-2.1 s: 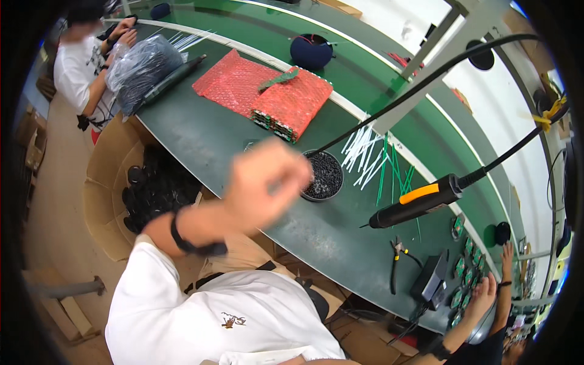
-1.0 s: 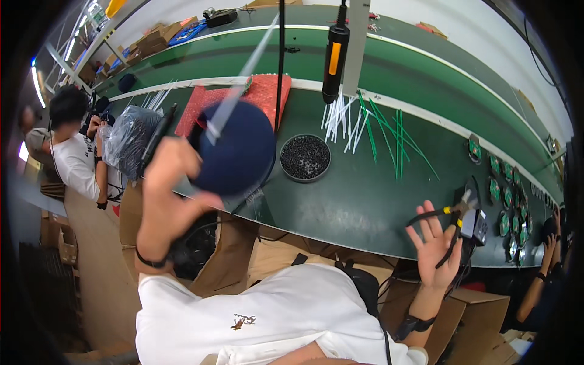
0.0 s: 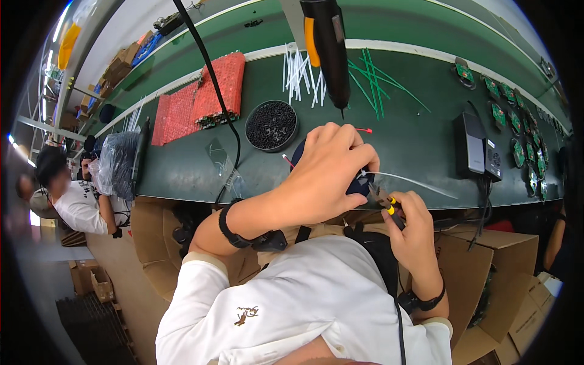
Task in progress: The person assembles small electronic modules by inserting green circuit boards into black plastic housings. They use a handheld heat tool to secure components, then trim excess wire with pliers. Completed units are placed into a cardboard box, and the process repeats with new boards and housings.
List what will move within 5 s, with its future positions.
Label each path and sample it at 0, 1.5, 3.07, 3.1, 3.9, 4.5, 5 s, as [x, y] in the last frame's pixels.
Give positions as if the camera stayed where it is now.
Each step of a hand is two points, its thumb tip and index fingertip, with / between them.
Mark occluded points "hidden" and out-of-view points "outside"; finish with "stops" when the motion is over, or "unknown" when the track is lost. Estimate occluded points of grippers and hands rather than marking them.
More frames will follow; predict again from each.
round navy speaker shell with wires: [330, 172] [348, 175] [438, 25] [436, 26] [461, 42] stops
black and yellow cutting pliers: [388, 204] [408, 143] stops
green circuit board: [187, 103] [187, 103] [187, 103] [187, 103] [200, 86] [234, 161] [216, 164]
green circuit board: [191, 86] [191, 86] [191, 86] [191, 86] [207, 71] [256, 142] [258, 139]
left hand: [358, 196]/[371, 169] [313, 110]/[311, 114] [322, 178]/[319, 173] [312, 178]/[309, 174] [198, 90]/[192, 90] [236, 165]/[222, 160] [216, 164]/[207, 159]
right hand: [387, 216]/[391, 197] [360, 225]/[373, 195] [456, 39]/[450, 23] [453, 42]/[445, 26] [344, 194]/[341, 190] [247, 149]/[254, 134] [244, 148]/[249, 141]

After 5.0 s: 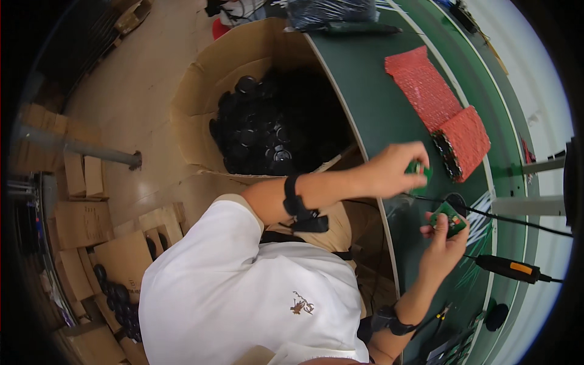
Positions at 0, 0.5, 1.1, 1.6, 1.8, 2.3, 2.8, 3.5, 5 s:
green circuit board: [417, 175] [404, 106] stops
green circuit board: [447, 220] [430, 162] [430, 162] [430, 162] [430, 162] [430, 162] [430, 162] [430, 162] [420, 286]
bunch of black plastic housings: hidden hidden hidden [284, 170] [284, 175] [280, 164] [275, 158] [383, 61] [439, 122]
left hand: [422, 182]/[422, 166] [270, 64]/[267, 58] [252, 139]/[255, 136] [290, 171]/[287, 165] [289, 177]/[284, 173] [278, 173]/[265, 172] [285, 153]/[283, 148] [380, 57]/[392, 31] [414, 294]/[447, 286]
right hand: [443, 215]/[445, 212] [409, 178]/[423, 160] [382, 190]/[395, 180] [382, 191]/[396, 178] [379, 189]/[391, 177] [369, 181]/[382, 171] [367, 181]/[382, 171] [377, 217]/[393, 204] [434, 299]/[437, 282]

